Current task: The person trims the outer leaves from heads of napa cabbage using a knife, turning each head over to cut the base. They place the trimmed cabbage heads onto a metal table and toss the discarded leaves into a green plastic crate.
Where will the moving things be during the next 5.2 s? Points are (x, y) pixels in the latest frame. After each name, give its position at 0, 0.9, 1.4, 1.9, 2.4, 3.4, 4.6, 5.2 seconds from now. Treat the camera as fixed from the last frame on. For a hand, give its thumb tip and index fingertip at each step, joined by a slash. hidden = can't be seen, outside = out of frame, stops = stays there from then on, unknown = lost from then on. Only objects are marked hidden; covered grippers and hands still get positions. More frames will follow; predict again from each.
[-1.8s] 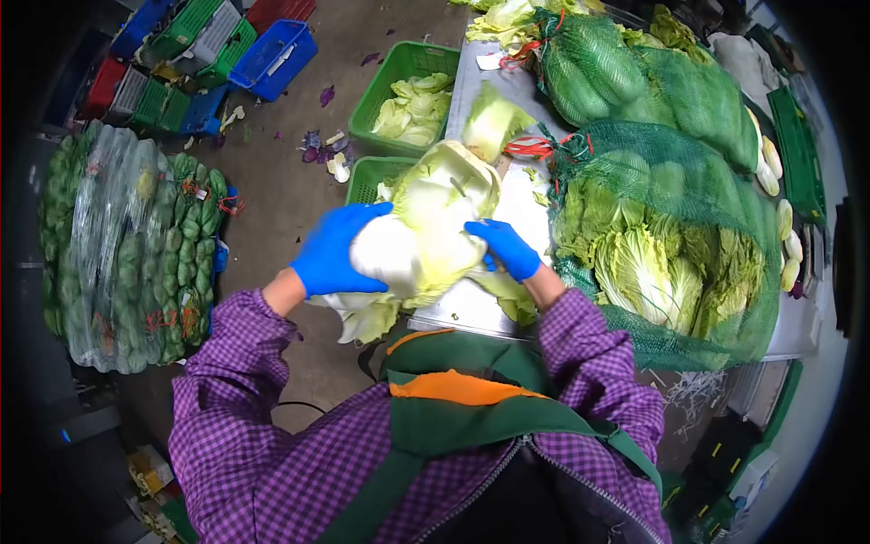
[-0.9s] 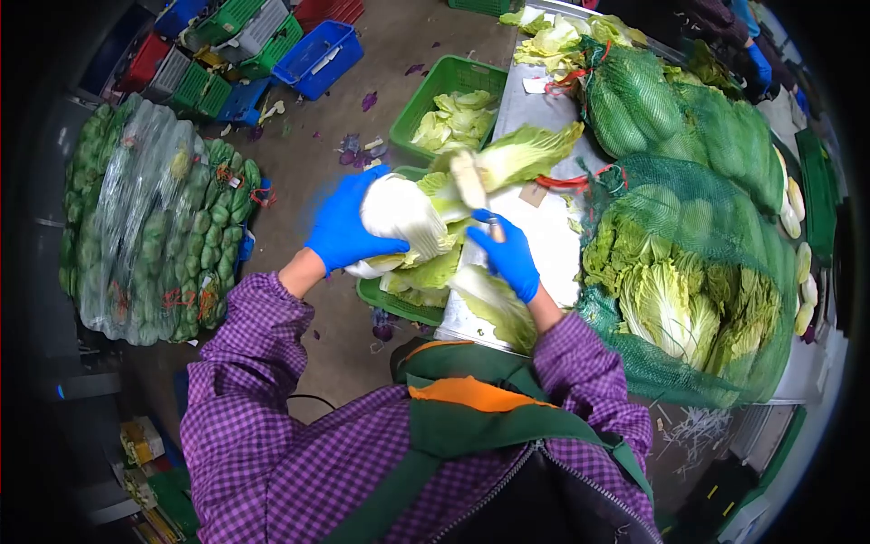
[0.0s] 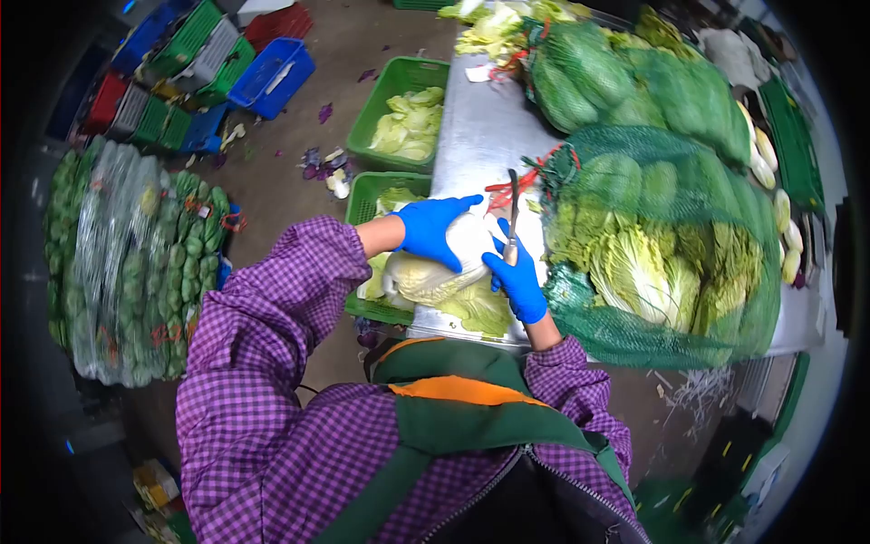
knife with wooden handle: (514, 215) (474, 248) (467, 238) (479, 257) (515, 209) (503, 205) (414, 226) (428, 248)
napa cabbage head: (442, 258) (441, 245) (439, 241) (434, 235) (471, 255) (456, 243) (342, 267) (316, 227)
left hand: (457, 267)/(477, 197) (454, 267)/(442, 210) (452, 262)/(439, 207) (452, 255)/(441, 207) (470, 242)/(473, 212) (459, 273)/(462, 217) (322, 293)/(304, 216) (265, 254)/(281, 235)
right hand: (484, 256)/(502, 222) (476, 277)/(477, 272) (472, 267)/(476, 268) (486, 291)/(486, 293) (496, 243)/(495, 230) (482, 228)/(480, 228) (396, 237)/(402, 229) (408, 268)/(409, 251)

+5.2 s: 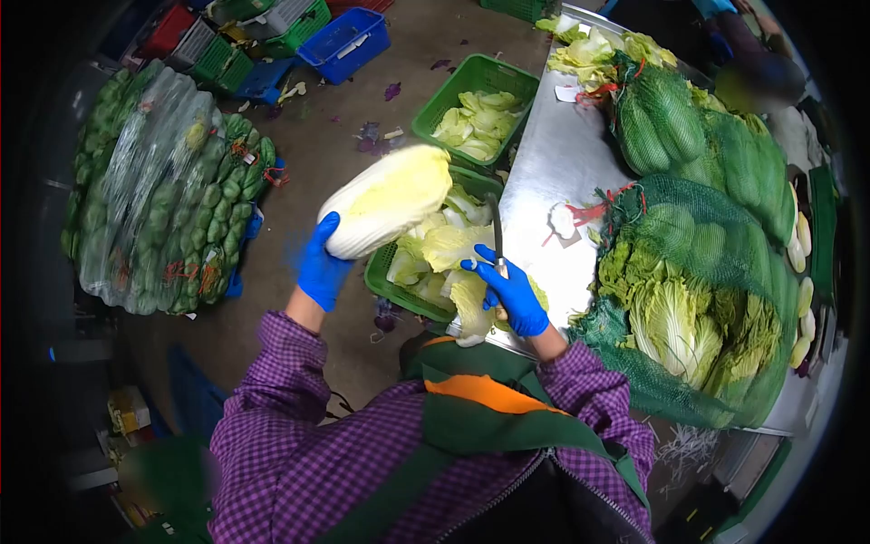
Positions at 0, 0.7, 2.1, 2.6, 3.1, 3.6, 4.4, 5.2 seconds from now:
knife with wooden handle: (499, 252) (558, 223) (742, 454) (770, 388) (786, 317) (761, 350) (598, 319) (568, 317)
napa cabbage head: (386, 201) (489, 220) (793, 419) (770, 402) (791, 363) (791, 363) hidden hidden
napa cabbage head: hidden hidden (750, 321) (750, 321) (713, 298) (743, 328) (557, 287) (562, 303)
left hand: (332, 216)/(349, 200) (458, 252)/(468, 233) (440, 213)/(435, 191) (680, 311)/(682, 294) (725, 199)/(722, 204) (729, 243)/(730, 266) (548, 291)/(559, 222) (534, 336)/(552, 270)
right hand: (477, 267)/(476, 250) (514, 253)/(524, 247) (766, 455)/(772, 441) (772, 419)/(770, 415) (781, 333)/(773, 323) (758, 344)/(762, 336) (585, 326)/(599, 304) (570, 347)/(573, 341)

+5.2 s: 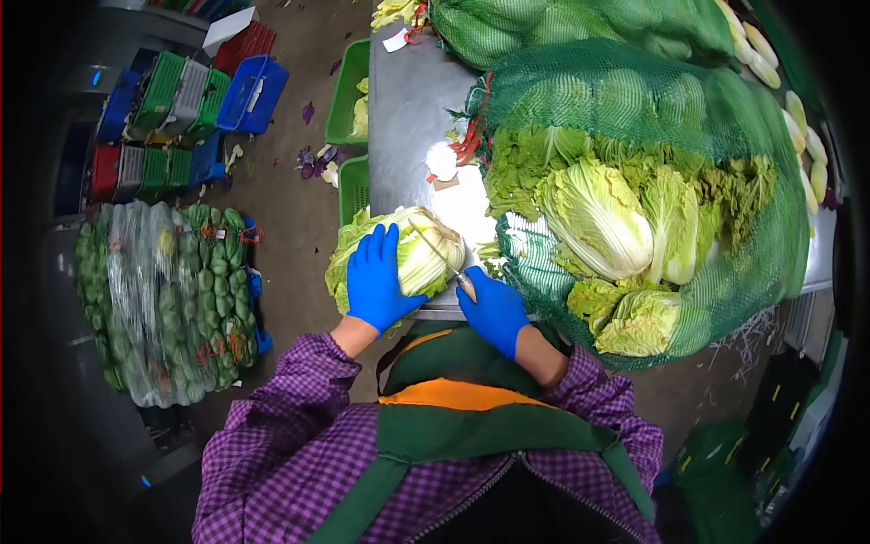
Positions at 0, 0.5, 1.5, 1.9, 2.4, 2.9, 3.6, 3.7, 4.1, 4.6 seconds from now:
knife with wooden handle: (444, 261) (441, 249) (431, 230) (421, 219) (380, 188) (350, 166) (528, 254) (514, 261) (477, 212) (425, 219)
napa cabbage head: (397, 258) (395, 253) (377, 245) (351, 229) (352, 250) (385, 257) (429, 267) (430, 270) (399, 230) (399, 222)
cut cabbage base with outer leaves: hidden hidden hidden (366, 199) (414, 148) (309, 177) hidden hidden hidden hidden
left hand: (420, 293)/(392, 227) (417, 285)/(389, 218) (379, 274)/(365, 205) (348, 232)/(326, 194) (355, 260)/(338, 220) (418, 308)/(403, 245) (367, 269)/(356, 231) (377, 256)/(365, 200) (395, 254)/(381, 190) (398, 247)/(383, 187)
right hand: (458, 291)/(465, 282) (460, 272)/(467, 263) (435, 259)/(437, 253) (404, 233)/(402, 197) (430, 186)/(442, 178) (344, 184)/(351, 164) (512, 271)/(518, 287) (505, 287)/(506, 302) (470, 246)/(496, 225) (431, 250)/(440, 246)

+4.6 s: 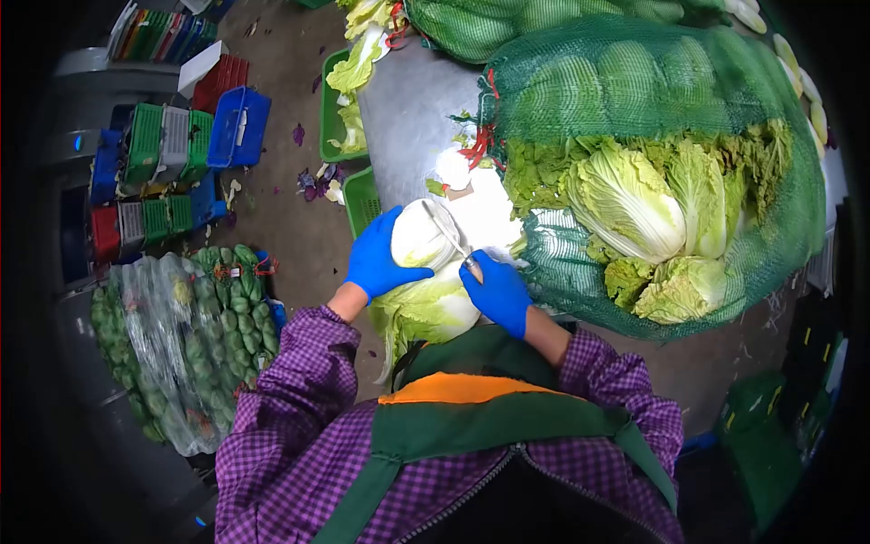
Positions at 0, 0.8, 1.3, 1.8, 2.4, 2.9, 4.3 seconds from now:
knife with wooden handle: (450, 237) (459, 230) (447, 235) (448, 234) (467, 241) (377, 184) (453, 210)
napa cabbage head: (423, 245) (428, 245) (422, 238) (421, 238) (410, 238) (358, 247) (406, 233)
left hand: (427, 270)/(398, 209) (433, 272)/(405, 211) (428, 266)/(402, 206) (426, 266)/(401, 205) (418, 256)/(398, 200) (374, 277)/(326, 224) (411, 266)/(387, 193)
right hand: (463, 269)/(470, 262) (469, 253)/(477, 253) (461, 260)/(469, 260) (458, 259)/(467, 257) (476, 278)/(487, 281) (367, 235)/(387, 224) (446, 243)/(448, 257)

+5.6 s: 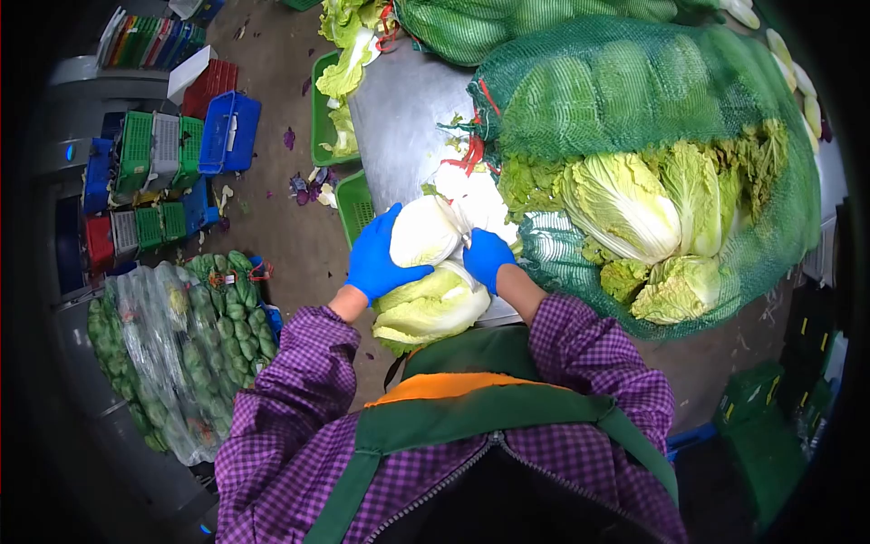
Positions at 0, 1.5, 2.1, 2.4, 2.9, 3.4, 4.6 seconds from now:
knife with wooden handle: (455, 222) (418, 184) (400, 176) (410, 186) (424, 200) (435, 211) (330, 252)
napa cabbage head: (423, 238) (380, 249) (373, 282) (351, 259) (300, 283) (274, 285) (310, 280)
white cabbage base slice: hidden (444, 222) (425, 204) (456, 186) (446, 260) (378, 169) (378, 169)
left hand: (429, 269)/(399, 206) (368, 260)/(345, 221) (385, 301)/(359, 258) (364, 287)/(329, 246) (303, 300)/(261, 272) (250, 306)/(237, 291) (305, 310)/(320, 280)
right hand: (466, 249)/(470, 246) (416, 244)/(425, 219) (407, 230)/(418, 206) (446, 217)/(460, 181) (423, 272)/(416, 252) (427, 219)/(428, 198) (324, 296)/(332, 261)

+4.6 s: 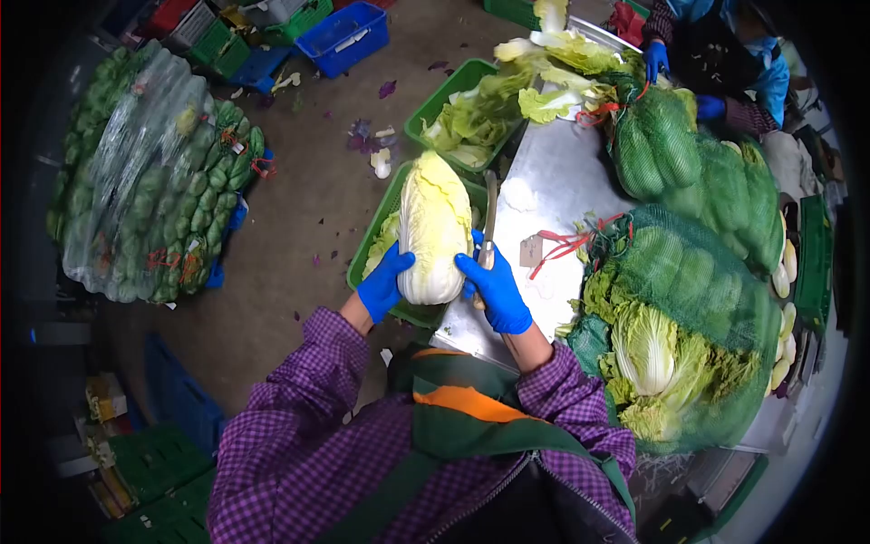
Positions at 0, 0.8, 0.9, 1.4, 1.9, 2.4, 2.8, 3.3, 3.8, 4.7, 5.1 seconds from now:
knife with wooden handle: (489, 227) (499, 222) (486, 224) (519, 234) (581, 272) (676, 316) (680, 303) (741, 451) (736, 422) (753, 404) (680, 351)
napa cabbage head: (435, 228) (419, 216) (433, 220) (416, 222) (558, 257) (672, 295) (674, 268) (782, 416) (752, 408) (787, 418) hidden
napa cabbage head: (644, 348) (644, 348) (644, 348) (644, 348) (644, 348) (644, 348) (644, 348) (644, 348) (666, 362) (634, 367) (588, 311)
pale yellow cabbage leaf: hidden hidden hidden hidden hidden (682, 290) (611, 325) (611, 325) (611, 325) (611, 325) hidden
left hand: (409, 250)/(422, 234) (376, 243)/(420, 227) (408, 246)/(433, 236) (378, 248)/(412, 235) (523, 272)/(515, 233) (633, 315)/(622, 262) (615, 266)/(618, 244) (661, 347)/(672, 310) (673, 379)/(688, 359) (629, 402)/(659, 371) (577, 353)/(605, 279)
right hand: (458, 256)/(468, 232) (467, 258)/(486, 234) (452, 266)/(481, 235) (491, 268)/(512, 248) (540, 296)/(551, 274) (653, 319)/(644, 320) (669, 326)/(658, 306) (766, 441)/(762, 435) (748, 418)/(741, 415) (737, 413)/(742, 401) (660, 377)/(671, 351)

